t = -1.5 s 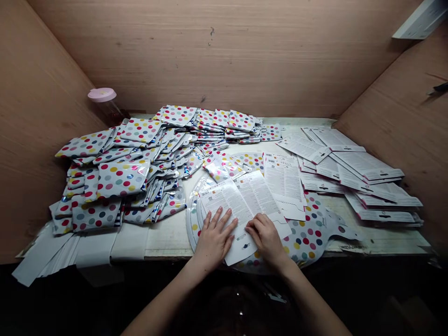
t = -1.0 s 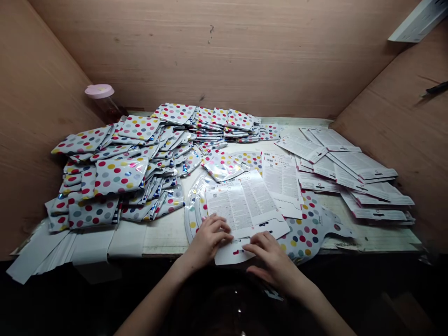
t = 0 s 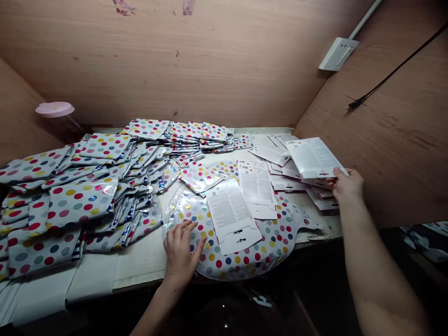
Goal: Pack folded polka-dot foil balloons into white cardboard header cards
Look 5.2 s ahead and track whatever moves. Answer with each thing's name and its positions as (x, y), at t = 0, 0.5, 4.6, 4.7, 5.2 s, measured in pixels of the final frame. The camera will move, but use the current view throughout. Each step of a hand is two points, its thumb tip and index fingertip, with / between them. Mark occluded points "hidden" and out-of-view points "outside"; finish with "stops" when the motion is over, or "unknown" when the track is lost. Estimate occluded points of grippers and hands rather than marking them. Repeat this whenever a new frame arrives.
white cardboard header card: (232, 216) (234, 212) (208, 227) (218, 222) (216, 221)
left hand: (201, 237)/(197, 225) (223, 214)/(214, 206) (201, 219)/(222, 209) (207, 215)/(206, 202) (226, 267)/(224, 229)
right hand: (338, 161)/(344, 169) (237, 231)/(236, 231) (218, 260)/(208, 251) (228, 265)/(215, 256) (234, 232)/(231, 233)

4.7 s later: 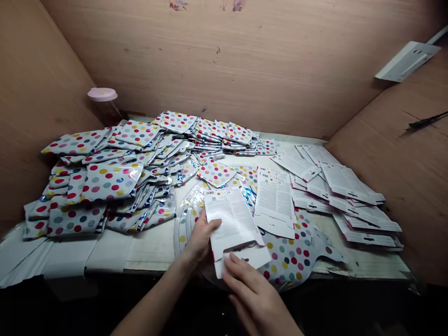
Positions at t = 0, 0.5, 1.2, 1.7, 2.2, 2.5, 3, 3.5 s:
white cardboard header card: (234, 229) (229, 226) (228, 226) (229, 227) (233, 228) (232, 224) (321, 185) (359, 184)
left hand: (222, 218)/(221, 203) (232, 275)/(235, 235) (232, 273)/(234, 234) (232, 277)/(235, 235) (229, 280)/(236, 256) (222, 244)/(220, 233) (216, 233)/(213, 223) (252, 230)/(247, 218)
right hand: (237, 276)/(225, 263) (245, 240)/(241, 241) (244, 239)/(242, 243) (243, 236)/(242, 242) (244, 285)/(244, 272) (241, 248)/(248, 244) (342, 200)/(347, 209) (261, 227)/(265, 212)

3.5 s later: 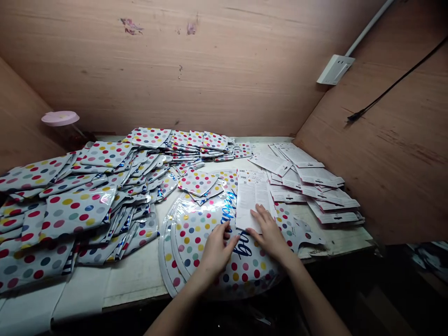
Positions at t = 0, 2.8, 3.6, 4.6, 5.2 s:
white cardboard header card: (253, 200) hidden (133, 237) (195, 239) (220, 241)
folded polka-dot foil balloon: (198, 183) (195, 184) (201, 240) hidden hidden
right hand: (247, 229)/(248, 214) (187, 195)/(188, 184) (204, 263)/(181, 249) (193, 266)/(182, 243) (240, 256)/(235, 256)

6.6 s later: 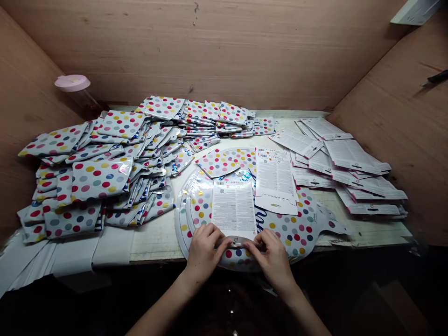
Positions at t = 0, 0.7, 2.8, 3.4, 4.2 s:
white cardboard header card: (234, 212) (241, 236) (361, 155) stops
white cardboard header card: (275, 181) (275, 181) (274, 165) (232, 213) (236, 214)
left hand: (228, 239)/(224, 242) (233, 288)/(255, 279) (200, 210)/(208, 194) (216, 208)/(210, 200) (223, 219)/(218, 222)
right hand: (250, 241)/(258, 250) (265, 283)/(253, 257) (270, 186)/(257, 176) (235, 260)/(231, 220) (262, 244)/(259, 233)

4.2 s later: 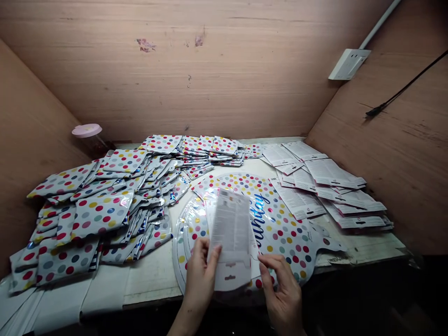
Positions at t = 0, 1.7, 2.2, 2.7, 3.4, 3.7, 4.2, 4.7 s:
white cardboard header card: (232, 238) (161, 265) (151, 262) (139, 261) (160, 231) (188, 234) (226, 236) (228, 240)
white cardboard header card: (253, 247) (217, 243) (217, 243) (217, 243) (217, 243) (217, 243) (217, 243) hidden
folded polka-dot foil balloon: (212, 187) (212, 187) (212, 187) (214, 187) (213, 242) hidden hidden hidden
right hand: (259, 268)/(255, 256) (175, 313)/(164, 289) (174, 304)/(168, 297) (199, 188)/(201, 177) (196, 260)/(178, 241) (210, 275)/(196, 245) (253, 254)/(245, 250) (244, 249)/(241, 253)

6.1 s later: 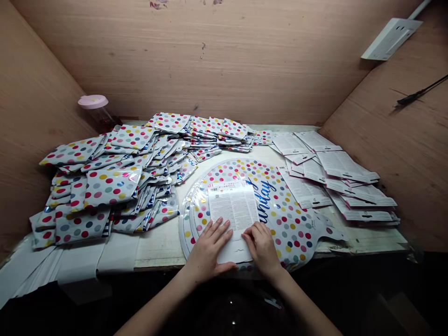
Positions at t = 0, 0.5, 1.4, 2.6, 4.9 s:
white cardboard header card: (234, 222) (234, 221) (234, 219) (343, 157) (345, 159)
white cardboard header card: hidden hidden hidden (243, 211) (192, 171)
left hand: (236, 267)/(235, 231) (236, 268)/(235, 232) (229, 255)/(232, 251) (220, 210)/(212, 212) (170, 210)/(185, 188)
right hand: (246, 232)/(245, 239) (246, 234)/(246, 239) (248, 256)/(241, 251) (336, 169)/(332, 176) (266, 151)/(266, 149)

